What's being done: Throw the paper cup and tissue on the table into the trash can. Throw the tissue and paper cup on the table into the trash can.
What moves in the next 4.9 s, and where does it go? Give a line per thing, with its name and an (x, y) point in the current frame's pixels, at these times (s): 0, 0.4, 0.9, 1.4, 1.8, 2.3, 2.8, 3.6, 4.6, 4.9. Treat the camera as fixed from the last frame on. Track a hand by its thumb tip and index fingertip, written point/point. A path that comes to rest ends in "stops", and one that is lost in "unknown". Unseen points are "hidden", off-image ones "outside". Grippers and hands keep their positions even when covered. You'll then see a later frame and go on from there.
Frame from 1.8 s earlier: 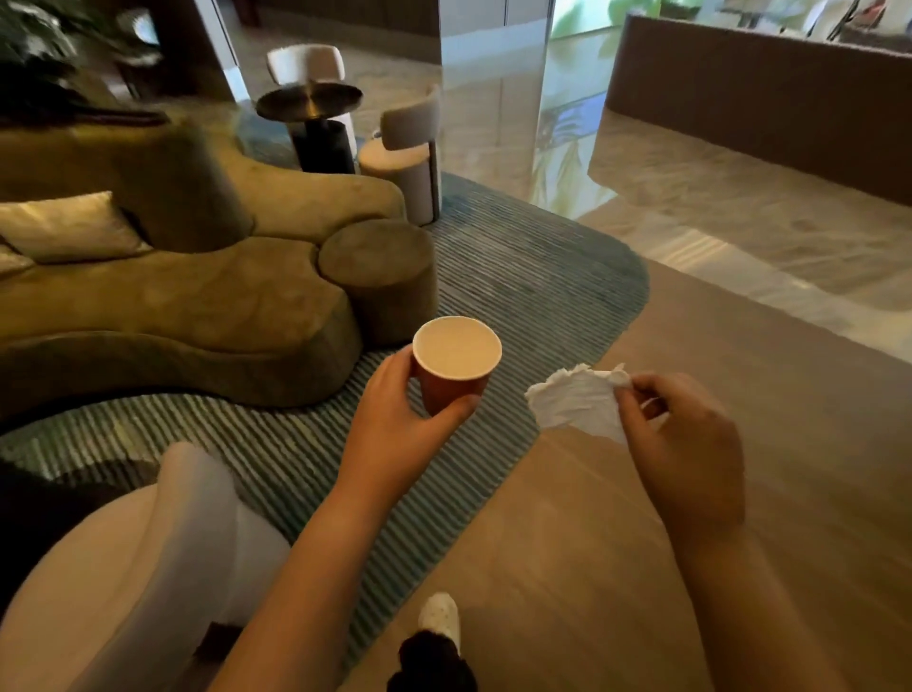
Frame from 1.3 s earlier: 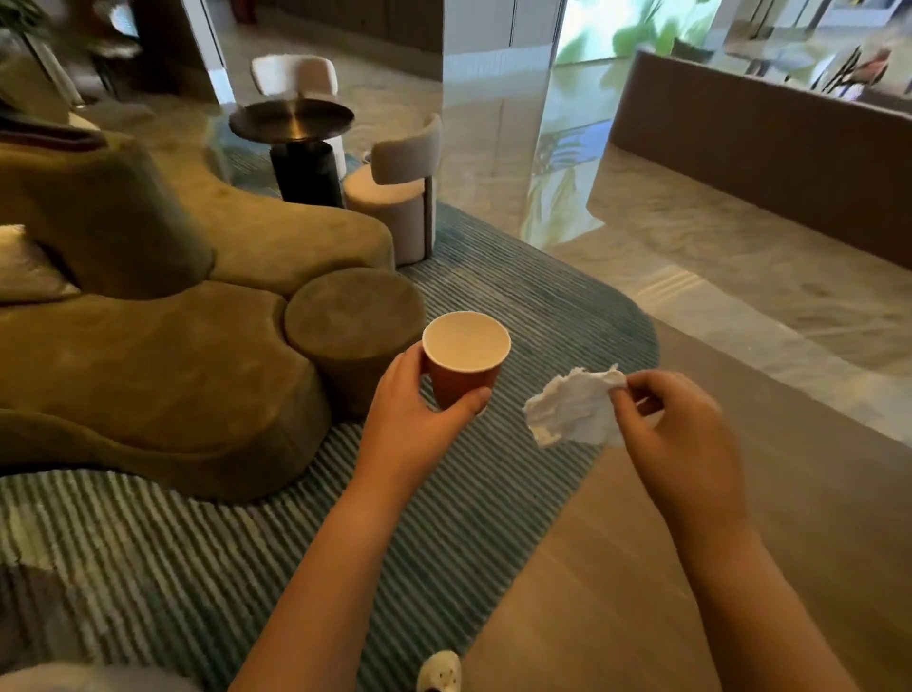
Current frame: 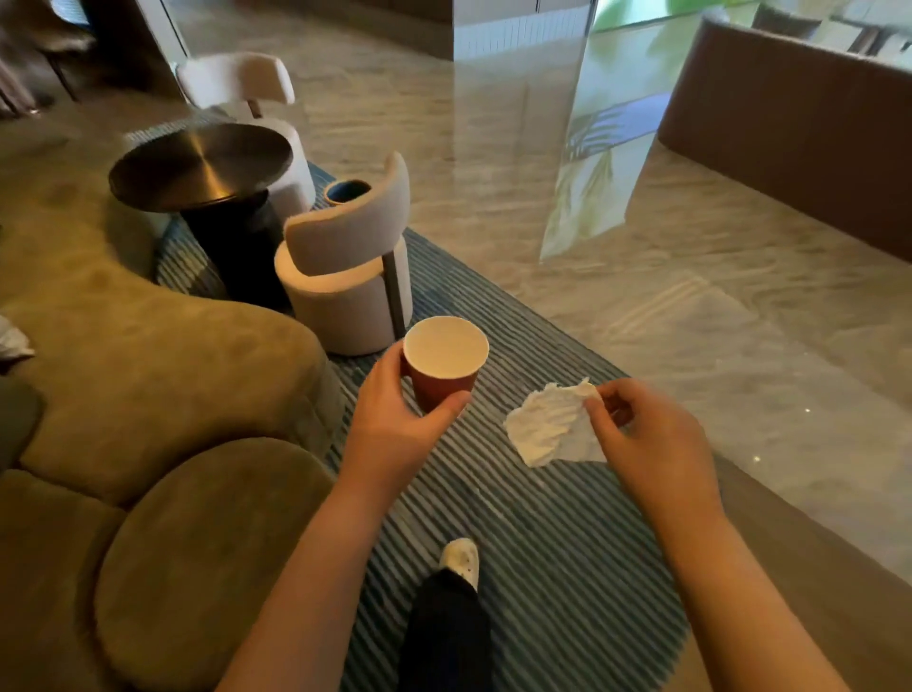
red paper cup: (445, 362) (455, 188) (458, 90) (446, 56) (422, 21) (372, 24) (341, 75) (342, 165) hidden hidden
flat wrinkled white tissue: (553, 424) (541, 211) (511, 114) (492, 71) (461, 28) (402, 38) (366, 77) (354, 159) hidden hidden
left hand: (468, 393)/(425, 335) (469, 204)/(442, 173) (469, 103)/(449, 74) (455, 66)/(437, 46) (433, 27)/(415, 11) (383, 36)/(367, 10) (351, 76)/(327, 73) (350, 166)/(333, 165) outside outside
right hand: (586, 396)/(585, 405) (567, 192)/(568, 196) (528, 101)/(527, 104) (503, 60)/(502, 63) (469, 17)/(470, 22) (407, 29)/(406, 30) (363, 69)/(364, 73) (355, 154)/(355, 157) outside outside

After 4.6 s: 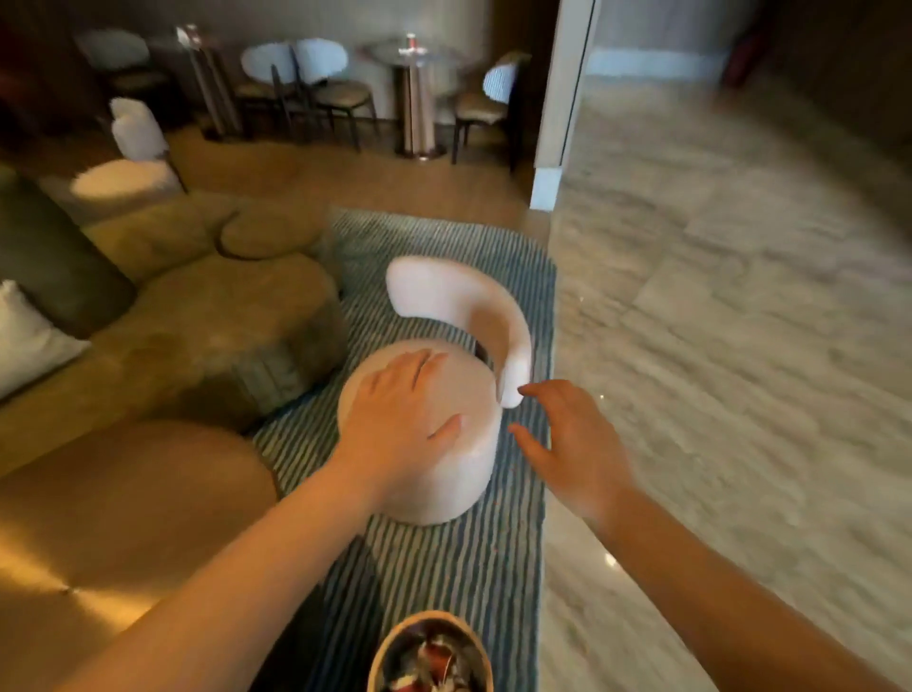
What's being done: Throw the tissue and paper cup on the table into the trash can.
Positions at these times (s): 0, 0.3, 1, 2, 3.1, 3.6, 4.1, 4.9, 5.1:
left hand: (467, 410)/(443, 349) (645, 195)/(616, 146) (736, 56)/(708, 17) outside outside outside outside (424, 3)/outside (421, 7)/(416, 1)
right hand: (510, 421)/(520, 390) (667, 231)/(686, 168) (758, 78)/(769, 34) (593, 14)/outside outside outside outside (441, 12)/(441, 7) (436, 13)/(436, 10)

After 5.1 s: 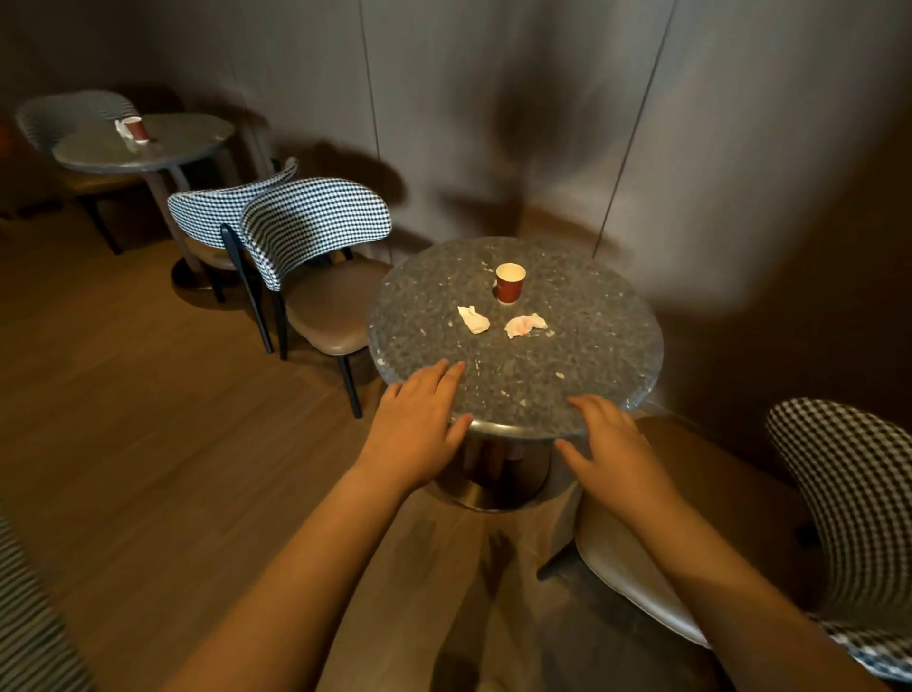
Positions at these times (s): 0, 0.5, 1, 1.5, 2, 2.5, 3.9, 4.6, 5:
red paper cup: (509, 282) (509, 282) (509, 282) (509, 282) (509, 282) (515, 281) outside hidden hidden
small crumpled white tissue: (473, 320) (473, 320) (473, 320) (474, 316) (473, 303) (467, 295) outside hidden hidden
pink-stained white tissue: (524, 325) (524, 325) (524, 325) (521, 325) (514, 304) (510, 298) outside hidden hidden
left hand: (471, 407)/(461, 352) (479, 317)/(475, 294) (481, 313)/(481, 305) (479, 324)/(479, 319) (474, 309)/(473, 309) (465, 302)/(465, 299) outside unknown
right hand: (555, 436)/(567, 392) (541, 330)/(550, 309) (533, 304)/(540, 307) (525, 321)/(531, 324) (522, 299)/(526, 297) (513, 291)/(514, 291) outside unknown

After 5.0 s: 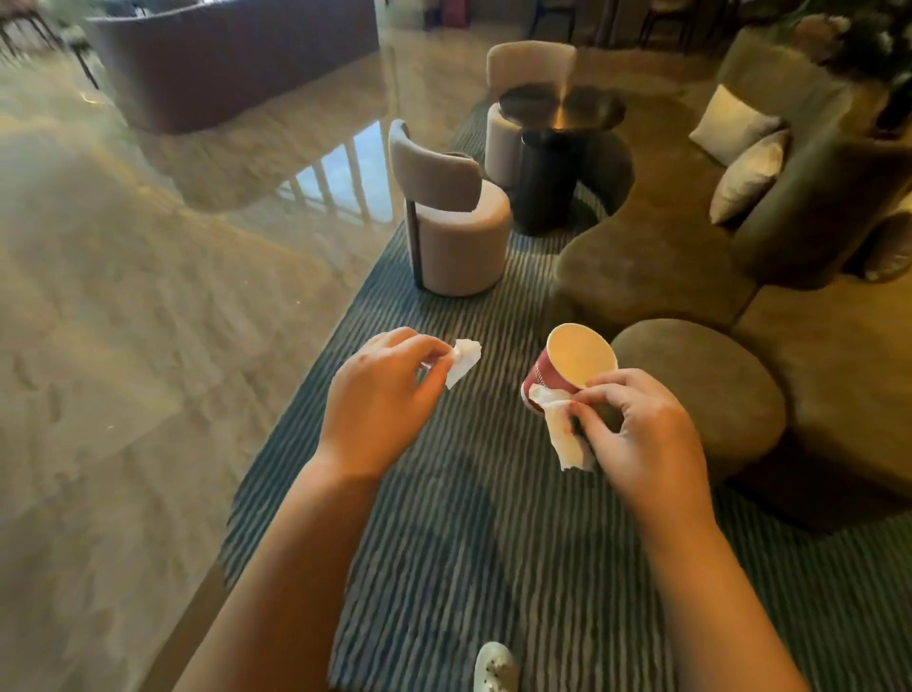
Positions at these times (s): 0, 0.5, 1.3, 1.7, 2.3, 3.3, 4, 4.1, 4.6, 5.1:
red paper cup: (573, 364) (387, 231) (326, 102) (299, 50) (285, 34) (394, 32) (451, 71) (456, 83) (462, 144) (460, 158)
small crumpled white tissue: (462, 361) (322, 243) (279, 99) (266, 58) (260, 30) (368, 14) (436, 52) (441, 64) (451, 128) (450, 145)
pink-stained white tissue: (563, 427) (399, 281) (336, 137) (310, 82) (291, 59) (389, 46) (441, 73) (445, 84) (451, 141) (447, 155)
left hand: (448, 357)/(446, 358) (315, 243)/(316, 252) (276, 102)/(277, 110) (262, 63)/(264, 67) (258, 35)/(259, 38) (366, 13)/(368, 16) (435, 49)/(438, 53) (440, 62)/(443, 66) (449, 127)/(452, 131) (449, 143)/(453, 147)
right hand: (570, 412)/(575, 400) (397, 266)/(401, 260) (333, 123)/(336, 121) (305, 67)/(310, 70) (291, 49)/(293, 46) (390, 39)/(392, 36) (443, 69)/(446, 70) (448, 80)/(450, 82) (453, 141)/(456, 142) (454, 154)/(457, 157)

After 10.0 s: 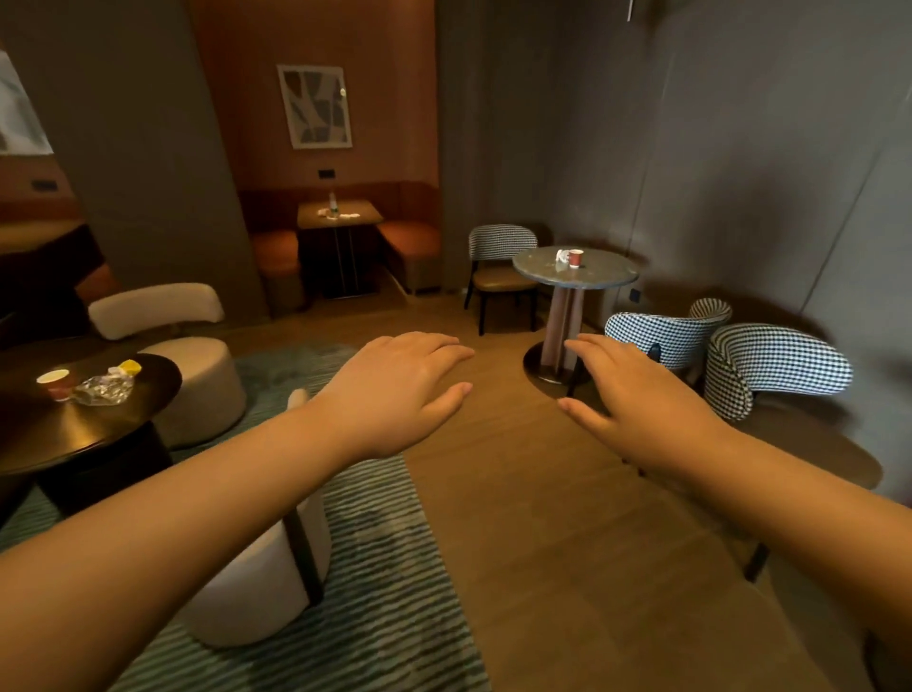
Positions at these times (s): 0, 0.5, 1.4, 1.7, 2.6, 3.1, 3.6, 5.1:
red paper cup: (576, 258) (576, 258) (576, 258) (576, 258) (576, 258) (576, 258) (577, 258) (617, 231)
crumpled white tissue ball: (561, 257) (561, 257) (561, 257) (561, 257) (561, 257) (561, 257) (563, 257) (611, 223)
left hand: (474, 377)/(480, 336) (486, 256)/(491, 234) (528, 220)/(531, 206) (527, 219)/(529, 206) (555, 219)/(556, 215) (556, 235)/(559, 232) (557, 248)/(562, 248) (605, 213)/(607, 214)
right hand: (552, 395)/(560, 328) (532, 280)/(540, 249) (562, 229)/(567, 214) (558, 229)/(564, 216) (579, 228)/(583, 223) (573, 244)/(576, 242) (573, 255)/(575, 255) (612, 226)/(615, 226)

